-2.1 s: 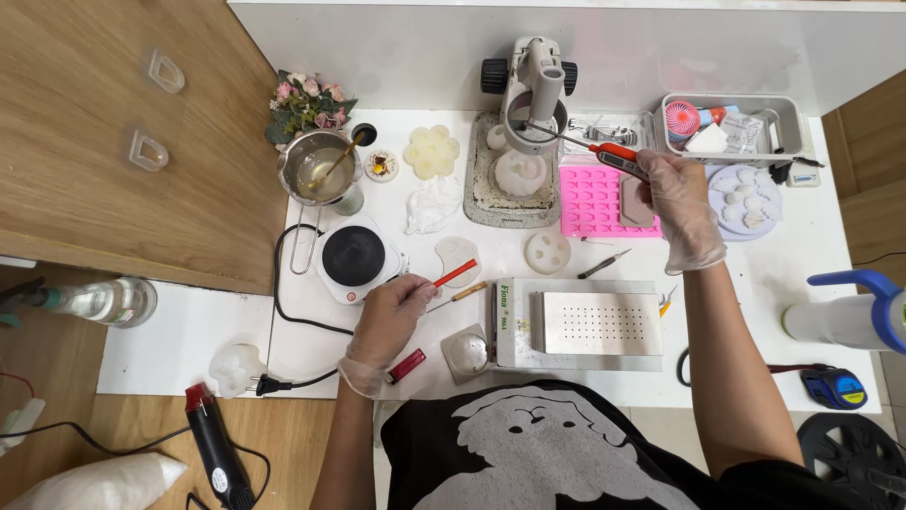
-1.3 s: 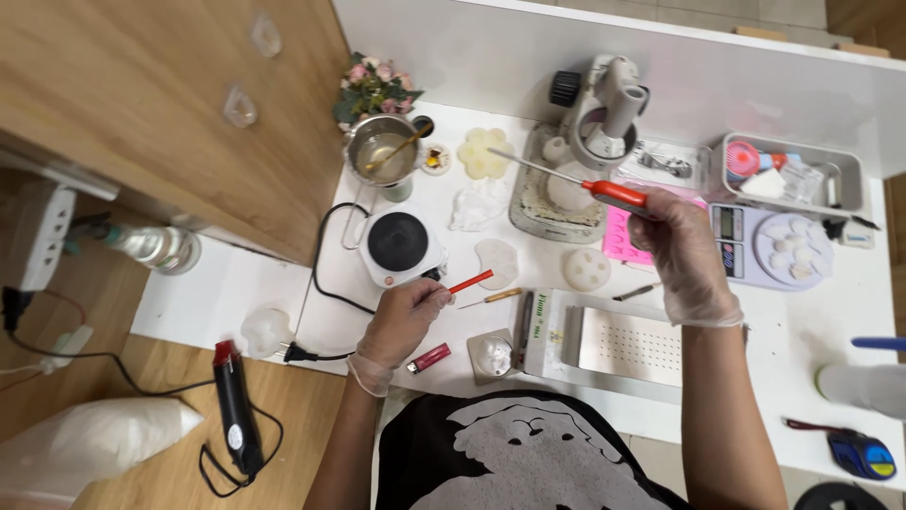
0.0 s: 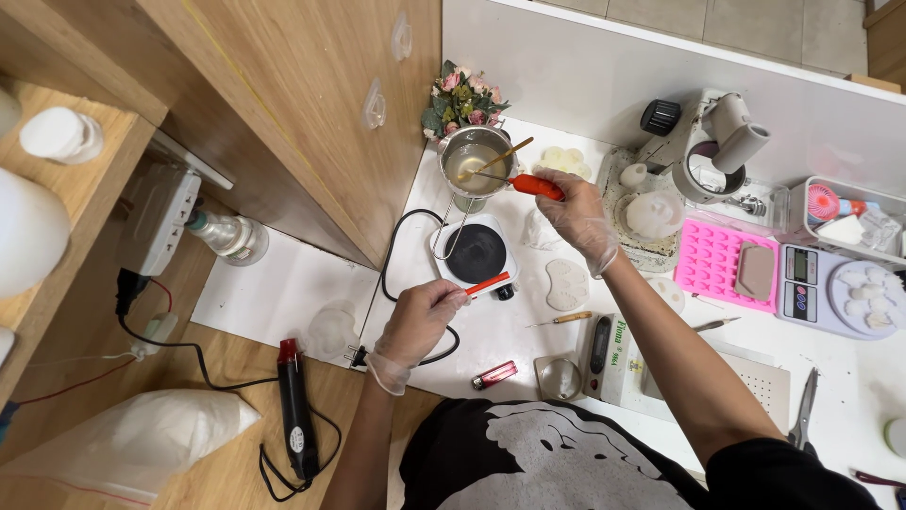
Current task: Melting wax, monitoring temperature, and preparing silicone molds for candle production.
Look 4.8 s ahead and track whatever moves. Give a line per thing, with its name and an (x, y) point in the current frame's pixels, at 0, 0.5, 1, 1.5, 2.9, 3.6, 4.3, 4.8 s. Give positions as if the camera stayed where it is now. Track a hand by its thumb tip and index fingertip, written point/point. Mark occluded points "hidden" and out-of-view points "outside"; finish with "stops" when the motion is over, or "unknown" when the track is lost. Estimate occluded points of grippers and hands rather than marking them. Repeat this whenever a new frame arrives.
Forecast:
red digital probe thermometer: (531, 184) (544, 181) (566, 191) (561, 191) (572, 188) (573, 186) (737, 236) (781, 246)
thin red probe cover: (486, 283) (489, 283) (500, 283) (502, 284) (509, 287) (507, 286) (526, 290) (534, 295)
left hand: (463, 297)/(465, 300) (466, 295)/(469, 299) (476, 296)/(477, 298) (479, 296)/(479, 300) (486, 296)/(486, 301) (484, 297)/(484, 302) (503, 298)/(501, 303) (511, 303)/(509, 308)
right hand: (540, 198)/(537, 172) (552, 193)/(552, 173) (598, 184)/(595, 199) (589, 189)/(582, 198) (588, 212)/(575, 185) (587, 205)/(575, 179) (768, 260)/(759, 239) (802, 269)/(804, 250)

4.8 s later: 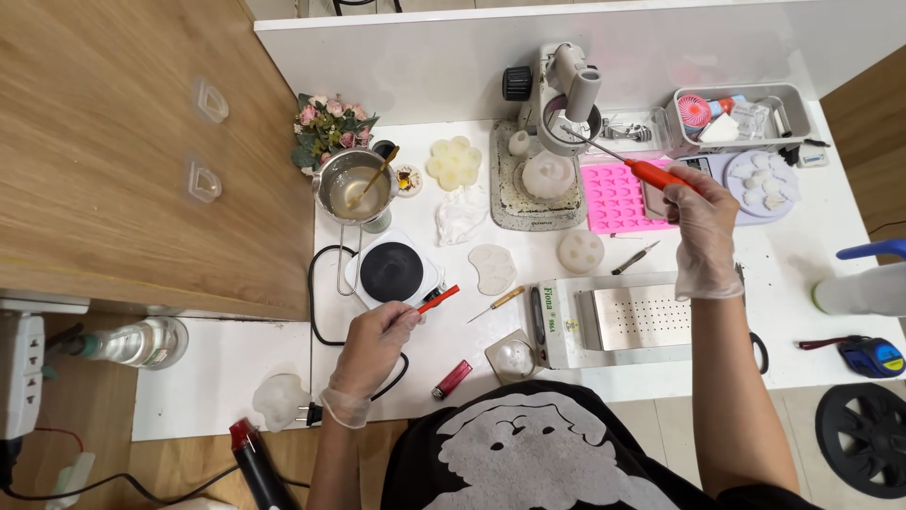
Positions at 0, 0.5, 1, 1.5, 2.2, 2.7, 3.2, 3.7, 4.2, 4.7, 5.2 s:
red digital probe thermometer: (650, 173) (649, 170) (649, 170) (647, 167) (651, 170) (650, 167) (650, 167) (651, 167) (647, 158) (647, 154) (654, 149)
thin red probe cover: (437, 299) (437, 301) (438, 301) (441, 300) (437, 301) (437, 302) (437, 301) (457, 299) (500, 298) (530, 286) (544, 278)
left hand: (415, 315)/(419, 319) (416, 315)/(421, 321) (415, 316)/(420, 322) (417, 315)/(422, 319) (415, 318)/(421, 322) (415, 317)/(422, 323) (415, 316)/(422, 322) (433, 313)/(436, 316) (478, 313)/(477, 316) (512, 301)/(508, 305) (526, 293)/(522, 296)
right hand: (672, 189)/(670, 170) (664, 187)/(668, 166) (663, 186)/(665, 166) (659, 182)/(664, 166) (680, 163)/(672, 169) (664, 183)/(663, 160) (666, 185)/(667, 160) (671, 181)/(668, 168) (674, 155)/(663, 168) (676, 147)/(664, 168) (680, 140)/(677, 136)

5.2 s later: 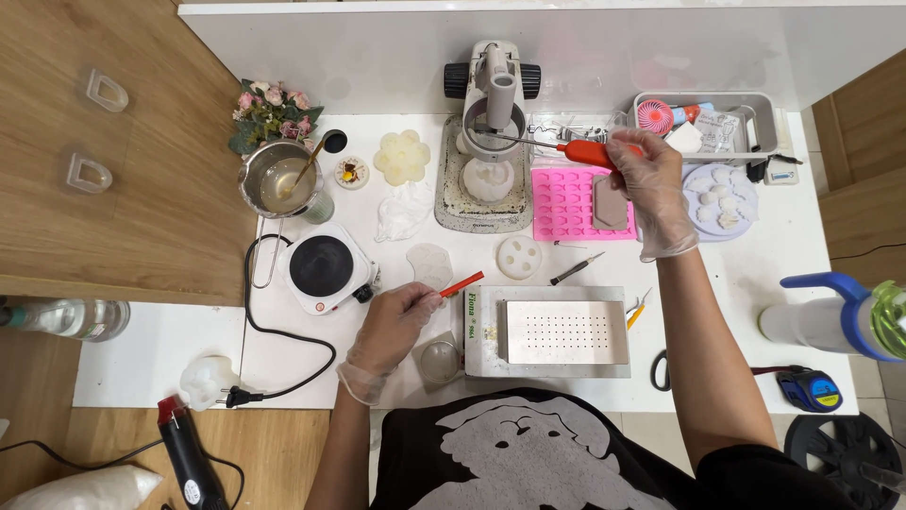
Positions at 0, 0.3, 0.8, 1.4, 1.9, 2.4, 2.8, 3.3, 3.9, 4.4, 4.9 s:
thin red probe cover: (460, 285) (451, 284) (445, 286) stops
left hand: (438, 300)/(439, 301) (428, 297)/(430, 298) (421, 299)/(422, 303) stops
right hand: (610, 143)/(611, 138) (604, 150)/(607, 136) (602, 166)/(605, 148) (608, 157)/(604, 155) (609, 159)/(604, 158) (607, 159)/(603, 159) (607, 147)/(600, 155) (605, 147)/(599, 141) (599, 163)/(599, 150) stops

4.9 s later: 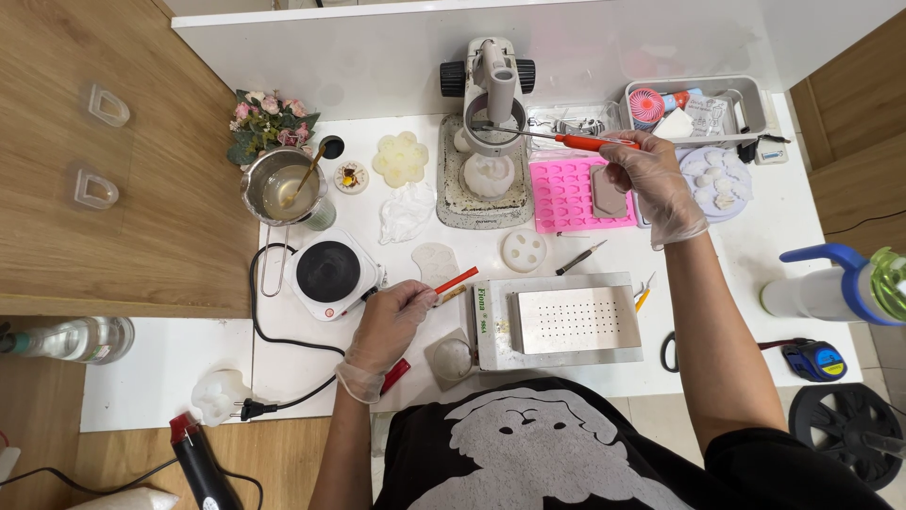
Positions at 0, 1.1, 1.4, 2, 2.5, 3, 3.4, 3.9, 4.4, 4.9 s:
red digital probe thermometer: (583, 142) (327, 180) (332, 183) (332, 189) (311, 198) (349, 181) (366, 188) (362, 188) (391, 171) (352, 162)
thin red probe cover: (454, 280) (365, 299) (364, 292) (366, 289) (366, 289) (369, 284) (369, 286) (371, 284) (383, 283) (397, 281)
left hand: (432, 295)/(433, 297) (345, 319)/(353, 321) (343, 311)/(351, 315) (348, 309)/(353, 312) (347, 308)/(352, 314) (350, 305)/(356, 309) (348, 305)/(357, 309) (351, 303)/(358, 307) (363, 301)/(370, 305) (377, 300)/(382, 304)
right hand: (605, 148)/(602, 140) (330, 190)/(333, 168) (335, 193)/(338, 173) (344, 200)/(339, 174) (333, 212)/(306, 191) (368, 188)/(363, 177) (382, 176)/(381, 192) (381, 174)/(379, 191) (411, 158)/(408, 176) (357, 159)/(360, 151)

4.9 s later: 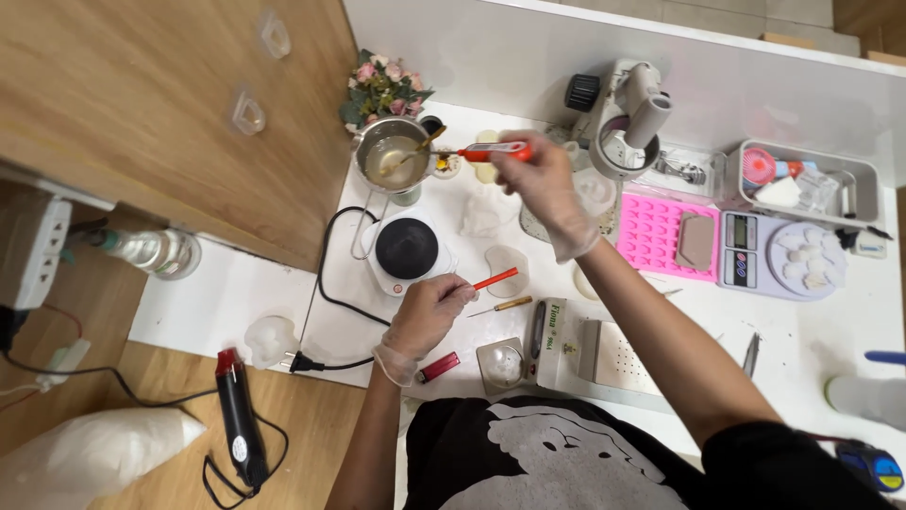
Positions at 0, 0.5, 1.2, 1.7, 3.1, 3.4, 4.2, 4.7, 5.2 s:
red digital probe thermometer: (488, 152) (473, 164) (716, 248) (704, 214) (685, 215) stops
thin red probe cover: (494, 279) (481, 282) (519, 291) (524, 294) stops
left hand: (471, 292)/(470, 297) (461, 297)/(460, 303) (497, 298)/(495, 301) (503, 302)/(499, 305) stops
right hand: (498, 150)/(497, 144) (488, 182)/(480, 152) (714, 274)/(738, 248) (704, 238)/(723, 209) (699, 246)/(680, 223) (701, 251)/(678, 225) (697, 251)/(674, 227) (694, 244)/(680, 226) (696, 241)/(689, 219)

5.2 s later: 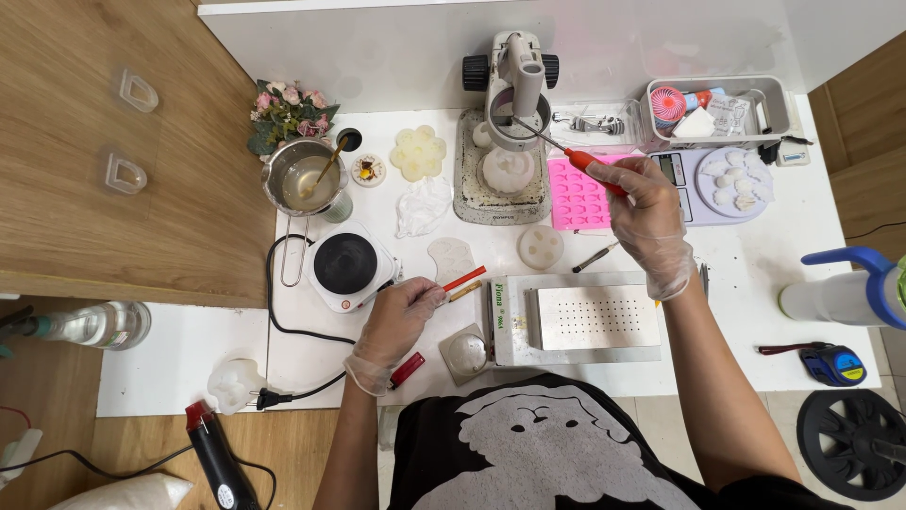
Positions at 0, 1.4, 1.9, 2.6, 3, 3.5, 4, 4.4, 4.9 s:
thin red probe cover: (463, 278) (463, 277) (463, 278) (466, 276) (465, 277) (464, 280) (423, 246) (438, 212) (456, 211)
left hand: (441, 293)/(442, 296) (442, 292)/(443, 295) (442, 292)/(441, 296) (443, 291)/(442, 294) (442, 290)/(443, 294) (443, 294)/(442, 297) (414, 269)/(415, 258) (450, 224)/(429, 225) (486, 244)/(482, 241)
right hand: (604, 187)/(589, 168) (610, 177)/(606, 160) (613, 177)/(609, 164) (599, 185)/(608, 160) (603, 181)/(604, 170) (610, 176)/(602, 182) (609, 177)/(603, 180) (611, 171)/(606, 178) (613, 166)/(600, 186)

